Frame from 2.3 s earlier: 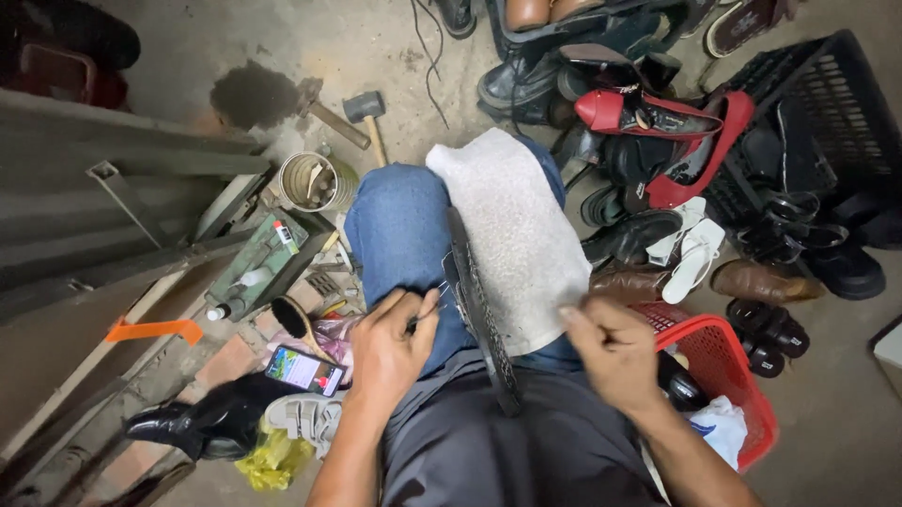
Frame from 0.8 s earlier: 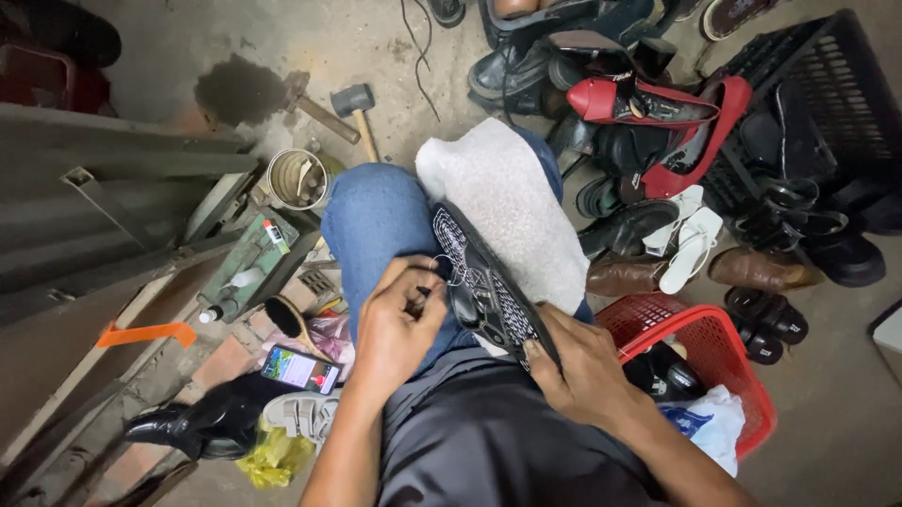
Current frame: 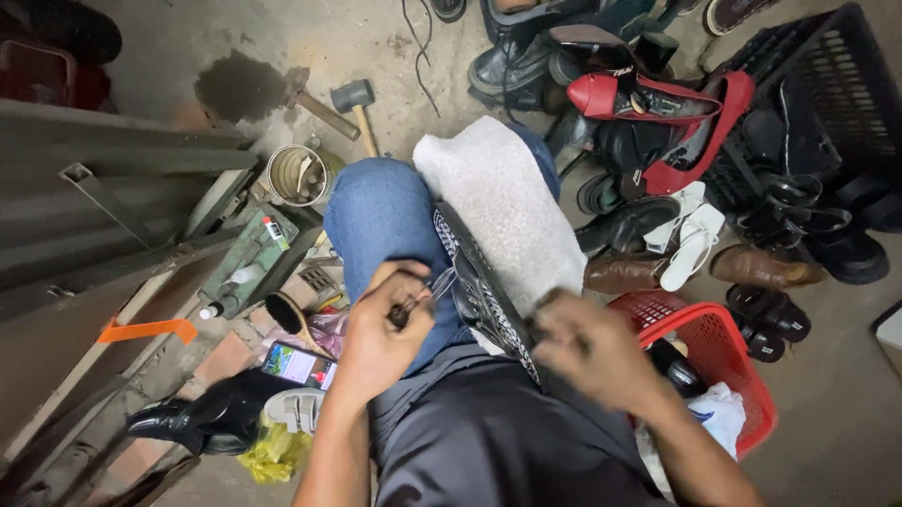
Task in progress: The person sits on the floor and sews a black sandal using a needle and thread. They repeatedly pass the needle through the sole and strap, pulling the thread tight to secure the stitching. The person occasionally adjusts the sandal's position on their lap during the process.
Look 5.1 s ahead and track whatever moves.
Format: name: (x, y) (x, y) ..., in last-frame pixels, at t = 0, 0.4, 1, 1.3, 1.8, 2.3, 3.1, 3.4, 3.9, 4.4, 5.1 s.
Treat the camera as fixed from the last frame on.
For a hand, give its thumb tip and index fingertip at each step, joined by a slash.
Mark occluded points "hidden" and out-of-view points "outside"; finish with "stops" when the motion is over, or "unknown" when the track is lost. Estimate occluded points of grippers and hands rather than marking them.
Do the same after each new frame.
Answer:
black sandal: (485, 296) (489, 295) (491, 291) (488, 295) (486, 290) (485, 287) (484, 287) (484, 287) (483, 282) (480, 283) (535, 272)
sewing awl needle: (409, 308) (395, 313) (432, 325) (437, 325) (441, 323) (438, 321) (441, 320) (440, 316) (441, 314) (440, 311) (453, 276)
thin sewing thread: (443, 283) (440, 285) (464, 303) (464, 307) (468, 306) (466, 300) (469, 301) (467, 302) (468, 297) (467, 297) hidden
left hand: (424, 307)/(428, 308) (423, 305)/(424, 316) (453, 318)/(452, 330) (457, 322)/(456, 331) (462, 320)/(464, 327) (462, 316)/(454, 327) (464, 314)/(461, 324) (462, 310)/(460, 317) (461, 310)/(468, 306) (450, 310)/(467, 299) (448, 317)/(450, 272)
right hand: (539, 346)/(554, 343) (632, 330)/(617, 324) (546, 403)/(537, 299) (540, 404)/(530, 328) (535, 402)/(530, 335) (530, 396)/(525, 330) (526, 394)/(521, 328) (526, 396)/(525, 332) (528, 370)/(526, 320) (516, 380)/(524, 316) (625, 270)/(614, 276)

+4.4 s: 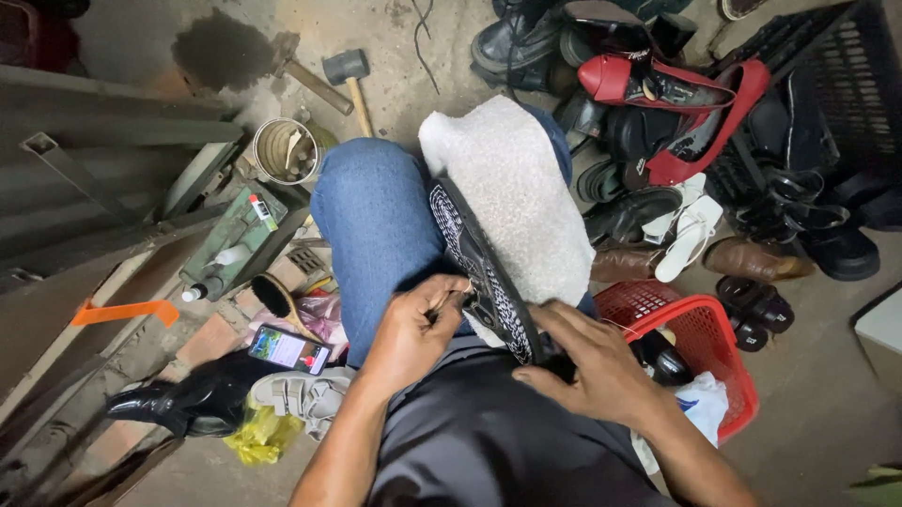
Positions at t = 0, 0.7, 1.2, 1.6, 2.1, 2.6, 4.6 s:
black sandal: (483, 273) (541, 264) (543, 263) (545, 263) (520, 286) (502, 289) (487, 386)
sewing awl needle: (441, 301) (459, 267) (495, 262) (497, 259) (466, 261) (452, 264) hidden
left hand: (452, 301)/(470, 289) (452, 310)/(456, 262) (475, 300)/(494, 260) (481, 295)/(500, 254) (443, 288)/(466, 260) (432, 291)/(457, 262) (446, 390)/(458, 361)
right hand: (518, 374)/(528, 309) (635, 264)/(623, 271) (639, 263)/(631, 242) (638, 263)/(625, 250) (535, 344)/(540, 274) (513, 339)/(513, 270) unknown

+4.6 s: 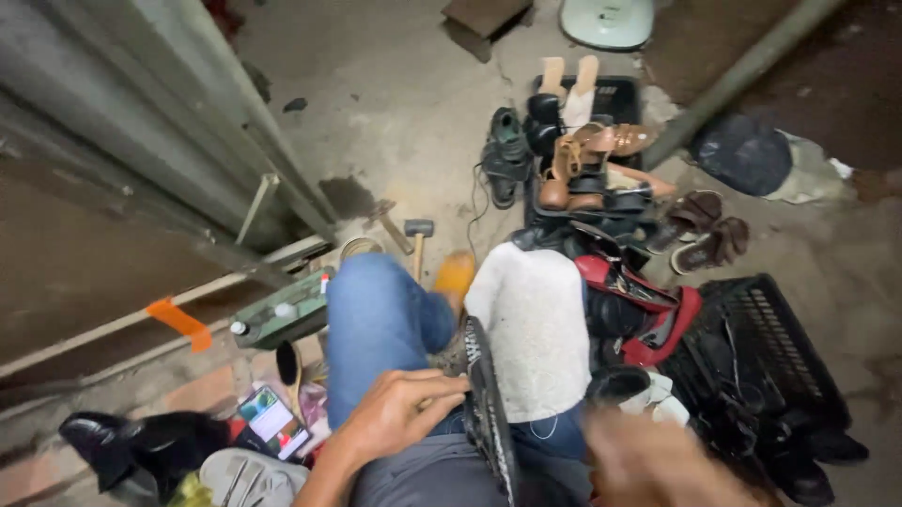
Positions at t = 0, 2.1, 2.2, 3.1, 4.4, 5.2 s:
black sandal: (488, 408) (475, 307) (474, 306) (463, 326) (461, 332) (468, 344)

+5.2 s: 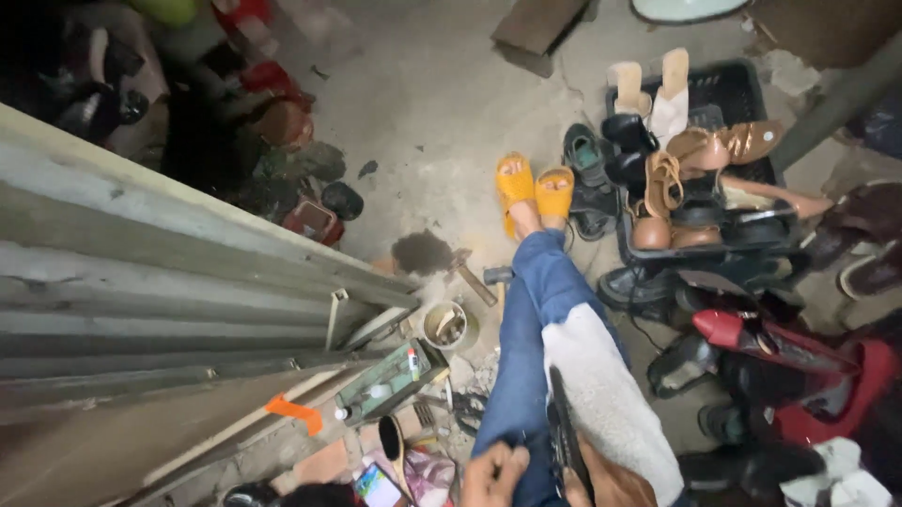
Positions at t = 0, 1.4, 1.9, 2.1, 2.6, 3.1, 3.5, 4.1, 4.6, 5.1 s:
black sandal: (567, 439) (578, 453) (576, 459) (573, 456) (568, 463) (575, 444) (626, 451) (622, 440) stops
sewing awl needle: hidden (486, 447) (540, 442) (534, 439) (527, 443) (532, 428) (556, 438) (586, 430) stops
thin sewing thread: hidden (532, 431) (589, 430) (589, 436) (591, 451) hidden hidden hidden hidden hidden
left hand: (524, 448)/(503, 476) (494, 455)/(504, 456) (548, 446)/(549, 421) (541, 436)/(550, 431) (536, 442)/(549, 444) (538, 439)/(544, 413) (555, 449)/(570, 424) (576, 452)/(595, 433) (572, 452)/(592, 433) (568, 453)/(592, 432)
right hand: (567, 462)/(573, 425) (605, 463)/(611, 478) (614, 447)/(605, 418) (587, 445)/(591, 446) (625, 475)/(627, 497) outside/(598, 461) (696, 465)/(685, 445) (678, 452)/(666, 436) stops

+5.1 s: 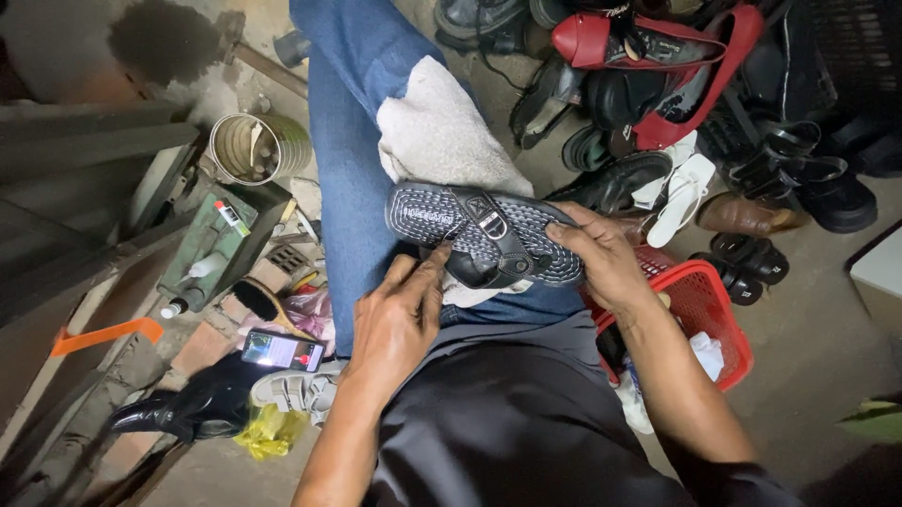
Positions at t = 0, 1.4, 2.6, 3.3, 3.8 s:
black sandal: (486, 234) (443, 247) (403, 273) (410, 267) (392, 269)
sewing awl needle: (447, 244) hidden hidden (361, 258) (340, 287)
left hand: (429, 282)/(452, 248) (395, 260)/(411, 246) (382, 250)/(400, 250) (382, 253)/(384, 255) (355, 289)/(345, 302)
right hand: (545, 229)/(534, 213) (457, 328)/(456, 234) (421, 253)/(422, 247) (421, 236)/(402, 210) (441, 266)/(428, 276)

